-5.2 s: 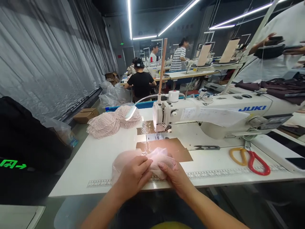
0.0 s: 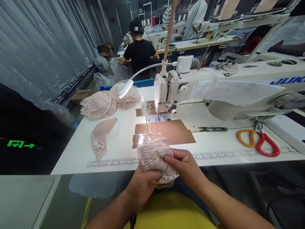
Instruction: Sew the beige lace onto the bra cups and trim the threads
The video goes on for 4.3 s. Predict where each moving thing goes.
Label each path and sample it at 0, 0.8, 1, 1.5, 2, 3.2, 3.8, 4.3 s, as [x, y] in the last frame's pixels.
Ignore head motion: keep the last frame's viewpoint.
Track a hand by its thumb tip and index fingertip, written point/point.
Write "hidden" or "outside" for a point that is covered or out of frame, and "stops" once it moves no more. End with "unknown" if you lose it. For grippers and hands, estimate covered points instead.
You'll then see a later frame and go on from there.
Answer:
beige lace bra cup: [157, 160] [158, 174] [155, 169] [159, 168] [165, 160] [151, 129] [150, 123] [149, 121]
left hand: [165, 174]/[163, 154] [156, 177]/[157, 168] [154, 174]/[156, 166] [156, 161]/[155, 166] [164, 156]/[162, 158] [159, 126]/[161, 129] [158, 123]/[161, 120] [158, 123]/[160, 119]
right hand: [165, 157]/[163, 161] [160, 165]/[166, 171] [159, 163]/[164, 169] [160, 160]/[158, 151] [164, 151]/[167, 154] [167, 130]/[163, 133] [168, 126]/[162, 126] [167, 127]/[160, 125]

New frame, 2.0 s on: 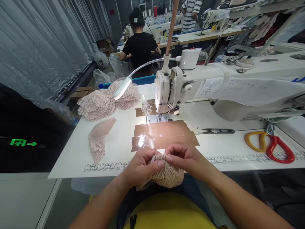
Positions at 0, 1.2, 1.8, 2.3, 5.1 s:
beige lace bra cup: [166, 172] [148, 137] [147, 130] [147, 128] hidden
left hand: [164, 164]/[162, 166] [160, 128]/[162, 131] [158, 123]/[162, 121] [159, 124]/[161, 119] unknown
right hand: [165, 159]/[168, 161] [169, 131]/[164, 134] [169, 127]/[163, 126] [168, 128]/[161, 126] outside

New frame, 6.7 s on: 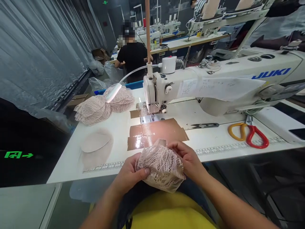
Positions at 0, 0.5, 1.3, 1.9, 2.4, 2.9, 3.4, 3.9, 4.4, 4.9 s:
beige lace bra cup: [161, 167] [160, 156] [154, 173] [154, 168] [157, 161] [160, 154] [121, 123] [143, 127] [143, 126] [142, 123]
left hand: [149, 170]/[153, 161] [145, 158]/[155, 150] [155, 176]/[150, 172] [152, 157]/[154, 157] [154, 149]/[153, 152] [156, 140]/[152, 148] [119, 117]/[118, 123] [156, 131]/[153, 134] [152, 125]/[155, 123] [151, 125]/[154, 120]
right hand: [170, 150]/[167, 151] [164, 155]/[163, 158] [154, 165]/[156, 169] [156, 153]/[161, 158] [156, 145]/[157, 147] [157, 137]/[160, 140] [171, 125]/[169, 127] [161, 128]/[158, 132] [162, 127]/[156, 126] [163, 126]/[155, 125]

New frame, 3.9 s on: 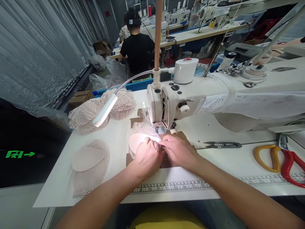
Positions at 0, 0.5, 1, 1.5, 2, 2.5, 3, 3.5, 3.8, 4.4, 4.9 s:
beige lace bra cup: [144, 142] [145, 141] [144, 136] [143, 134] [142, 135] [149, 169] [147, 168] [147, 169] [146, 169] [146, 162] [149, 159]
left hand: [160, 149]/[156, 152] [156, 141]/[159, 138] [154, 140]/[157, 133] [153, 139]/[153, 128] [143, 143]/[149, 133] [142, 161]/[149, 153] [142, 166]/[136, 139] [149, 153]/[146, 151] [141, 159]/[138, 153] [137, 146]/[136, 142] [153, 171]/[144, 143]
right hand: [166, 145]/[163, 149] [168, 142]/[160, 140] [168, 142]/[158, 139] [167, 142]/[158, 138] [168, 143]/[157, 140] [167, 148]/[157, 148] [157, 168]/[163, 166] [156, 164]/[157, 159] [156, 163]/[158, 159] [156, 164]/[165, 161] [156, 167]/[162, 165]

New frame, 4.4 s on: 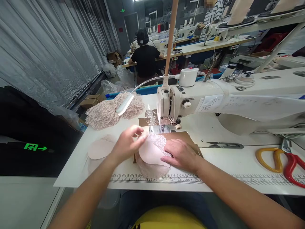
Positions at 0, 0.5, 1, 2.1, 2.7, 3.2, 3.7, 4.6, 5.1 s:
beige lace bra cup: [153, 155] [155, 153] [158, 153] [161, 149] [155, 143] stops
bunch of beige lace bra pieces: hidden hidden hidden [270, 156] [245, 157] [242, 154] [250, 143] [254, 137] [247, 143]
black thread snips: [226, 145] [226, 145] [226, 145] hidden hidden hidden hidden [226, 143] [214, 153]
left hand: [147, 137]/[146, 135] [159, 163]/[152, 139] [158, 152]/[157, 136] [166, 154]/[172, 145] [214, 129]/[212, 134] [219, 123]/[214, 126] [230, 116]/[222, 115] [232, 150]/[221, 147] [210, 155]/[207, 156]
right hand: [162, 157]/[171, 156] [162, 159]/[168, 159] [162, 167]/[168, 165] [207, 144]/[205, 143] [259, 158]/[279, 135] [263, 151]/[258, 146] [277, 165]/[257, 154] [267, 152]/[252, 140] [248, 167]/[237, 157]

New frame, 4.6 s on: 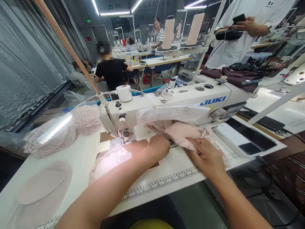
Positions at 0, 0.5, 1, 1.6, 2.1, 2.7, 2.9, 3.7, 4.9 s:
beige lace bra cup: [110, 163] [110, 163] [112, 173] [113, 173] [114, 170] [113, 166] [111, 164] [110, 163] [109, 161]
bunch of beige lace bra pieces: [188, 135] [186, 141] [185, 144] stops
black thread snips: [173, 144] [163, 156] [161, 157] stops
left hand: [175, 150]/[166, 150] [158, 160]/[156, 161] [104, 178]/[111, 167] [119, 161]/[123, 157] [120, 158]/[123, 146] [116, 157]/[122, 146] [112, 159]/[120, 153] [113, 162]/[115, 163] [116, 168]/[126, 162]
right hand: [193, 147]/[185, 139] [185, 162]/[179, 155] [168, 179]/[162, 175] [129, 152]/[126, 152] [131, 150]/[127, 151] [131, 150]/[126, 150] [132, 149]/[125, 149] [132, 166]/[127, 167] [134, 162]/[128, 160]

